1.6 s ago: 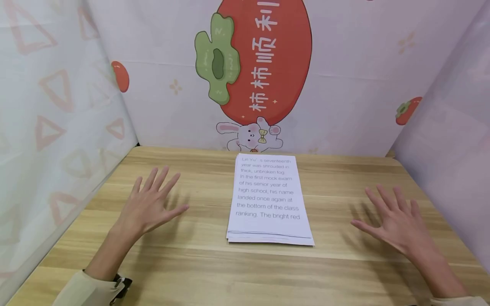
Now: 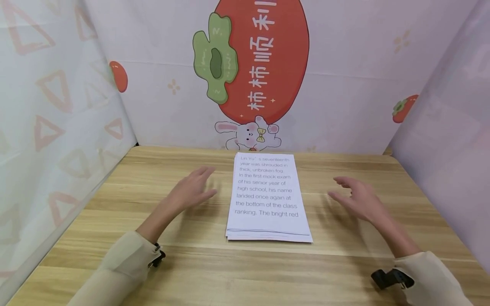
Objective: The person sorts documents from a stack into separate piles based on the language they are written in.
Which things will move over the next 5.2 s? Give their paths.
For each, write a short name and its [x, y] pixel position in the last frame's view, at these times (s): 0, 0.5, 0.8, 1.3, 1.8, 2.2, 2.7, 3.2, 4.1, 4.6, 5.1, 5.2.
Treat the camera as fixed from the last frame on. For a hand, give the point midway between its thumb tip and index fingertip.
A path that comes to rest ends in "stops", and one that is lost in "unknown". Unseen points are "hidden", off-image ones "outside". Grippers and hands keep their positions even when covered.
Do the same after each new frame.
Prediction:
left hand: [214, 179] [222, 176] [226, 175] [231, 173] [235, 174] [237, 174] [240, 175] [241, 174] [235, 170] [241, 177] [234, 175] [232, 174]
right hand: [333, 186] [321, 182] [316, 182] [309, 178] [306, 177] [305, 177] [304, 176] [304, 176] [299, 175] [297, 177] [295, 177] [293, 176]

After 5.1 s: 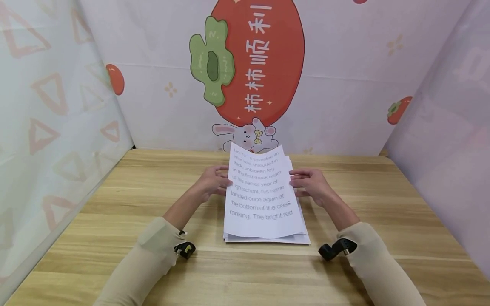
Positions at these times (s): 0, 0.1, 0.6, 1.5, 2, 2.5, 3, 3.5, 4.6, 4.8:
white sheet with English text: [260, 192] [258, 192] [246, 189] [229, 191] [220, 190] [211, 188] [199, 187] [190, 188] [187, 190] [187, 190]
left hand: [231, 176] [228, 175] [216, 173] [199, 173] [190, 174] [179, 172] [167, 170] [160, 170] [155, 173] [152, 174]
right hand: [291, 178] [289, 177] [279, 176] [259, 174] [251, 173] [243, 173] [233, 175] [227, 176] [222, 181] [222, 181]

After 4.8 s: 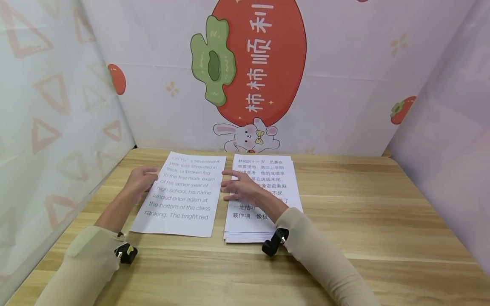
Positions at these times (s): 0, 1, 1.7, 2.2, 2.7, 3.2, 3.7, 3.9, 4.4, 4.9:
left hand: [153, 174] [171, 176] [196, 178] [212, 179] [221, 181] [225, 182] [227, 182] stops
right hand: [223, 182] [228, 185] [276, 182] [295, 179] [302, 179] stops

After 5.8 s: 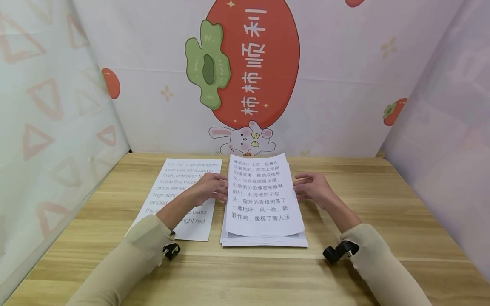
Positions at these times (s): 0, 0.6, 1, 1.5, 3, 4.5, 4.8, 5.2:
white sheet with Chinese text: [261, 196] [263, 194] [267, 194] [275, 193] [302, 193] [331, 197] [337, 198] [338, 197]
left hand: [227, 183] [231, 184] [235, 184] [243, 183] [268, 179] [298, 187] [306, 191] [310, 199]
right hand: [295, 182] [296, 182] [299, 182] [306, 181] [328, 177] [357, 180] [364, 181] [368, 182]

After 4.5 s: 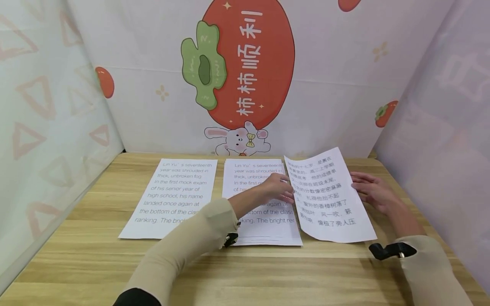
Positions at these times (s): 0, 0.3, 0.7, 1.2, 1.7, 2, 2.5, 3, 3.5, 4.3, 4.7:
left hand: [292, 187] [301, 190] [305, 199] [306, 198] [308, 197] [308, 194] [307, 193] [299, 193] [284, 193] [262, 184] [248, 179]
right hand: [350, 180] [357, 181] [360, 182] [364, 183] [364, 183] [364, 183] [362, 184] [341, 182] [328, 178] [307, 183] [301, 183]

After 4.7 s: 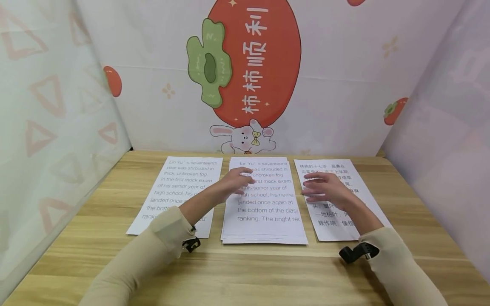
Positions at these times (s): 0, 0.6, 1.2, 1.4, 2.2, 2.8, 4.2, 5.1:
left hand: [253, 177] [237, 174] [232, 178] stops
right hand: [307, 181] [304, 180] [303, 181] [303, 181] [301, 180] [300, 180] [295, 184] [299, 189]

